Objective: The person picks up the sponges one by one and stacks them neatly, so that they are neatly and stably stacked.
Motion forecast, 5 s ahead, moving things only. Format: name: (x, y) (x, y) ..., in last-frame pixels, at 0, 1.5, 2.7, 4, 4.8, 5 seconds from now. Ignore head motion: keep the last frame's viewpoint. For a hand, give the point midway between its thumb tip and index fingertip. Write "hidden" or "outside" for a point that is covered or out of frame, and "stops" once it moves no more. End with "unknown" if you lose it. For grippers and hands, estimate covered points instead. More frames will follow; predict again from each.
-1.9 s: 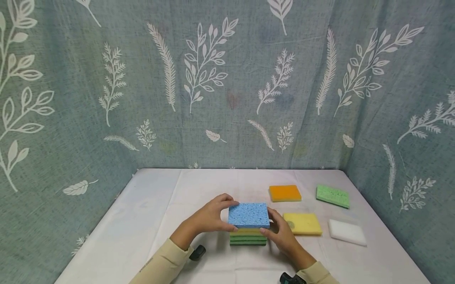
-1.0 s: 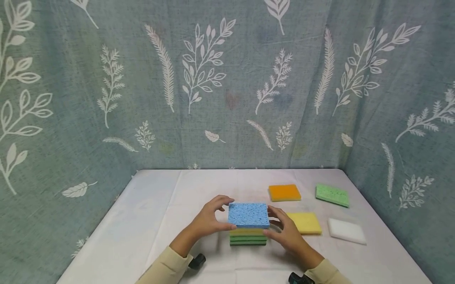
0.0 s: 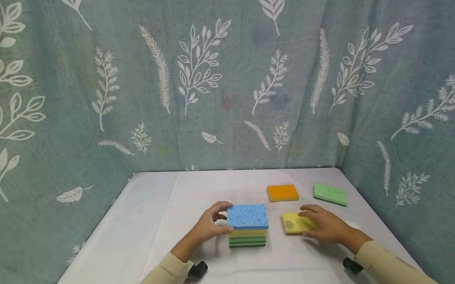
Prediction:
yellow sponge with round gray mark: (300, 223) (300, 220) (283, 208) (256, 213) (250, 212) (248, 212)
right hand: (290, 224) (292, 221) (277, 210) (252, 215) (245, 215) (244, 214)

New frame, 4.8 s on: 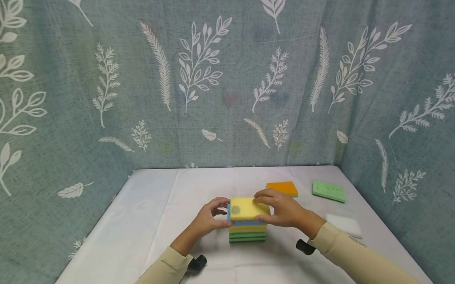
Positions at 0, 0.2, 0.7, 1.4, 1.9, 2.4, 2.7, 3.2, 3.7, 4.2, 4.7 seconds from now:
right hand: (245, 211) (244, 210) (241, 211) (240, 211) (241, 211) (243, 212) (254, 209) (278, 210) (300, 216) (320, 221) (330, 225)

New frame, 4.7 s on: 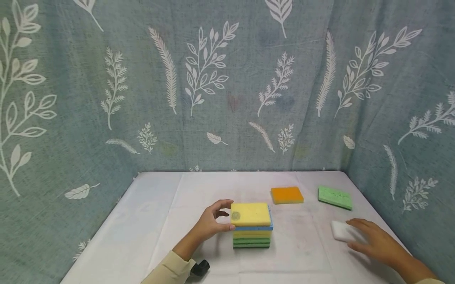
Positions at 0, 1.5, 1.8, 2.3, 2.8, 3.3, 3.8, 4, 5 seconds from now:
white sponge: (350, 233) (345, 228) (340, 223) (327, 217) (314, 212) (304, 211) (292, 209) (285, 207) (262, 211)
right hand: (337, 232) (340, 231) (334, 226) (320, 220) (306, 215) (297, 212) (284, 209) (279, 208) (256, 212)

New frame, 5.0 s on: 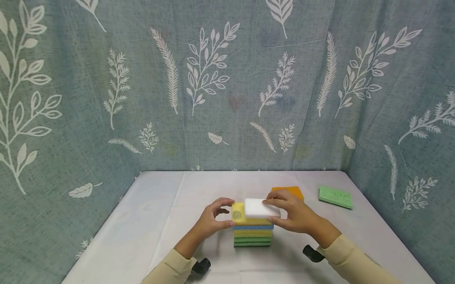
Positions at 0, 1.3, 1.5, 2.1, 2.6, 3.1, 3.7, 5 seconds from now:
white sponge: (262, 208) (250, 211) stops
right hand: (257, 211) (244, 213) (244, 213) (244, 213) (244, 213) (244, 213) (248, 213) (278, 199)

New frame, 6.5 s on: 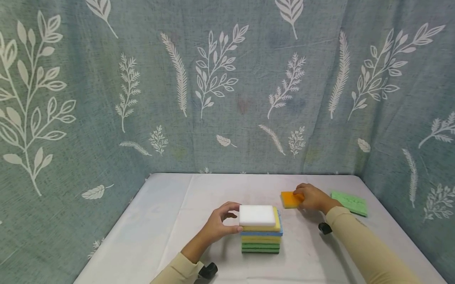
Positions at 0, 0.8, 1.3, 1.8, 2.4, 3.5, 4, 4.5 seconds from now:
orange-topped sponge: (296, 200) (296, 200) (298, 198) (299, 198) (298, 193) (284, 197) (276, 201) (266, 206)
right hand: (287, 201) (286, 200) (285, 199) (286, 200) (287, 196) (275, 201) (266, 204) (256, 208)

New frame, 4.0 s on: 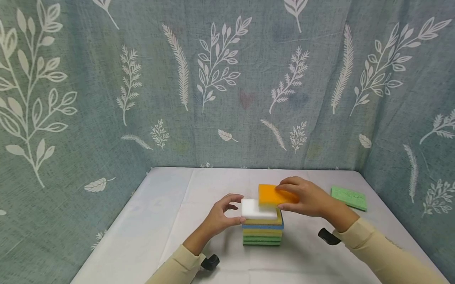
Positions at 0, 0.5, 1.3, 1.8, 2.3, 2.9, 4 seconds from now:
orange-topped sponge: (278, 196) (268, 200) (261, 204) stops
right hand: (268, 199) (258, 203) (251, 206) (250, 207) (252, 207) (252, 208) (261, 205)

